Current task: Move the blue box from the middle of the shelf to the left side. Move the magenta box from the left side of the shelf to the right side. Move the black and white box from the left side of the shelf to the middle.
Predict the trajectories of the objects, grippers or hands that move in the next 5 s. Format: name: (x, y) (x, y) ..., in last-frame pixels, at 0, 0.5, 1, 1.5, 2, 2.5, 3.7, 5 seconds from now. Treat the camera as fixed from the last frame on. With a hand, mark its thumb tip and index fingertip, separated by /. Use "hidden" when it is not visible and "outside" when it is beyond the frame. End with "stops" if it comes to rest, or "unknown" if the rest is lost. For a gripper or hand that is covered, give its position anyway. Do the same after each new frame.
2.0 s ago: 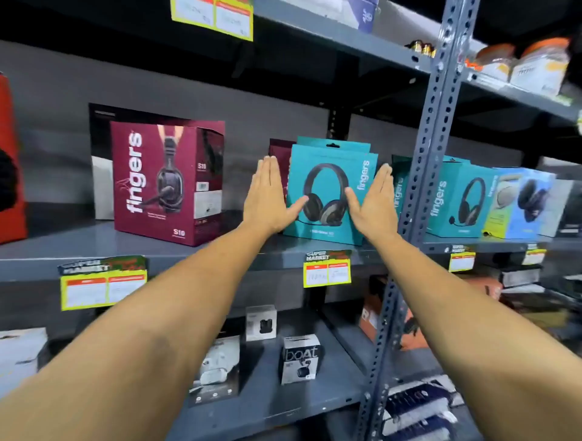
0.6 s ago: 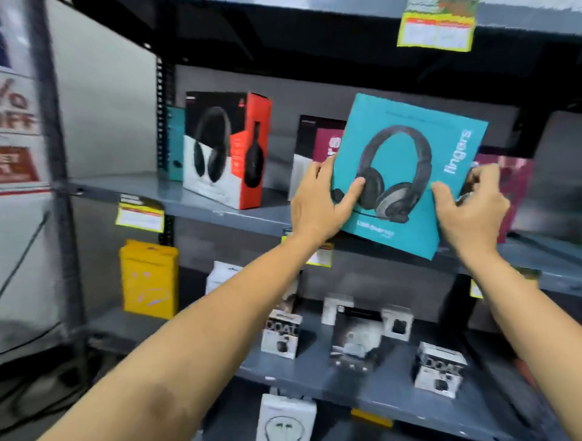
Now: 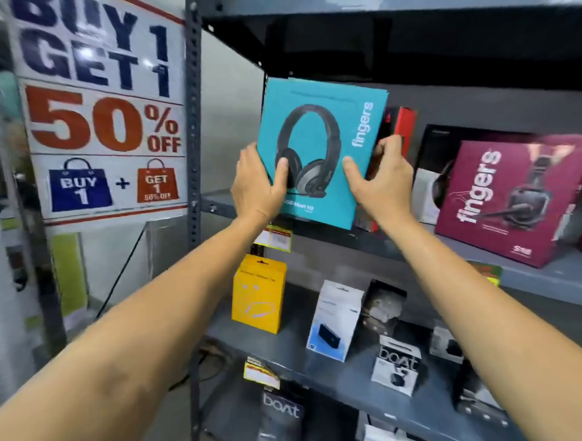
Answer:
teal Fingers headset box: (318, 152) (264, 160) (257, 156) stops
magenta Fingers S10 headset box: (511, 200) (511, 200) (511, 200) (511, 200) (506, 191) outside outside outside
black and white Rockerz headphone box: (397, 136) (397, 136) (397, 136) (397, 136) (397, 136) (397, 136) (397, 136) (392, 166)
left hand: (281, 158)/(263, 147) (242, 178)/(225, 161) (248, 187)/(231, 179) (443, 204)/(426, 204) (481, 200)/(461, 189) outside/(551, 181) outside (372, 164)/(338, 154)
right hand: (347, 158)/(375, 154) (276, 171)/(293, 163) (317, 196)/(324, 197) (521, 201)/(562, 186) (538, 204)/outside outside outside (425, 178)/(458, 155)

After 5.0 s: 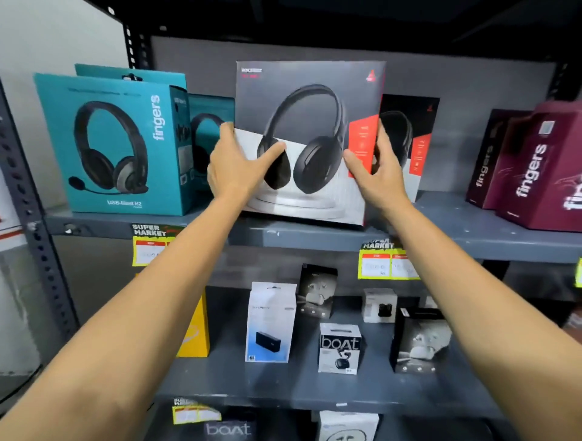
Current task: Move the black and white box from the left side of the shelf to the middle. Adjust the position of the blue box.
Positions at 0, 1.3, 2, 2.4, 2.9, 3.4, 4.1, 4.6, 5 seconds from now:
teal Fingers headset box: (116, 144) (116, 144) (116, 144) (147, 145) (218, 148) (218, 147) (207, 147) (195, 146) (195, 146)
black and white Rockerz headphone box: (307, 142) (407, 149) (401, 152) stops
left hand: (284, 141)/(241, 132) (373, 168)/(342, 147) (162, 143)/(141, 135) (124, 147)/(62, 118) (185, 152)/(155, 132) (194, 168)/(191, 153) (181, 164)/(177, 147) (160, 142)/(132, 126) (246, 162)/(212, 145)
right hand: (345, 153)/(373, 123) (451, 167)/(471, 150) (269, 162)/(289, 155) (154, 164)/(198, 133) (232, 163)/(250, 151) (216, 168)/(233, 157) (206, 164)/(237, 155) (233, 139)/(258, 145) (360, 143)/(370, 157)

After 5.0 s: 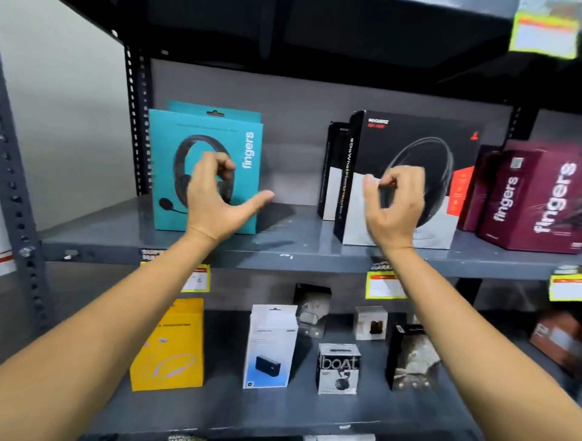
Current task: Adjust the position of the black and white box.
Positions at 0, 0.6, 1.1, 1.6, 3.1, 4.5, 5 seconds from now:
black and white Rockerz headphone box: (409, 180) (403, 179) (392, 176) (386, 177) (397, 178) stops
left hand: (268, 189)/(232, 172) (370, 208)/(345, 193) (355, 204)/(353, 192) (367, 201)/(348, 183) (368, 201)/(345, 189) (371, 215)/(343, 191) (367, 213)/(335, 186)
right hand: (373, 174)/(382, 187) (429, 199)/(431, 206) (422, 196)/(409, 195) (430, 181)/(414, 183) (428, 201)/(419, 206) (424, 198)/(425, 210) (423, 199)/(430, 199)

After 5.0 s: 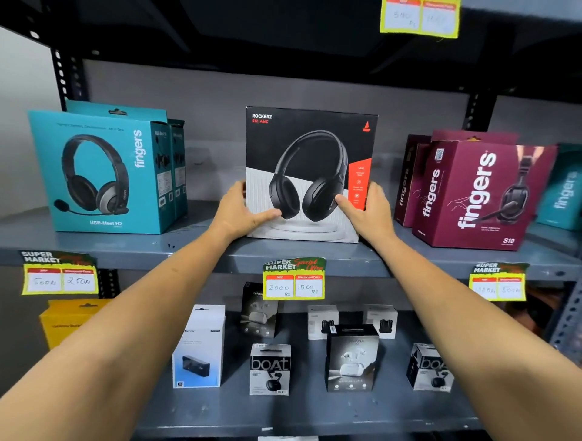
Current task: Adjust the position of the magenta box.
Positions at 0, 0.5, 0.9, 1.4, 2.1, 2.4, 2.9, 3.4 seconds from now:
magenta Fingers S10 headset box: (482, 193) (482, 193) (482, 193) (473, 193) (482, 193) (482, 194) (489, 194) (494, 195)
left hand: (278, 210)/(252, 183) (335, 206)/(312, 183) (465, 225)/(416, 177) (458, 226)/(434, 201) (470, 228)/(430, 205) (467, 231)/(434, 206) (474, 230)/(436, 212) (485, 231)/(414, 195)
right hand: (337, 195)/(351, 195) (428, 201)/(444, 192) (515, 198)/(570, 171) (495, 210)/(479, 199) (498, 211)/(484, 197) (495, 216)/(480, 202) (500, 215)/(486, 209) (531, 192)/(513, 200)

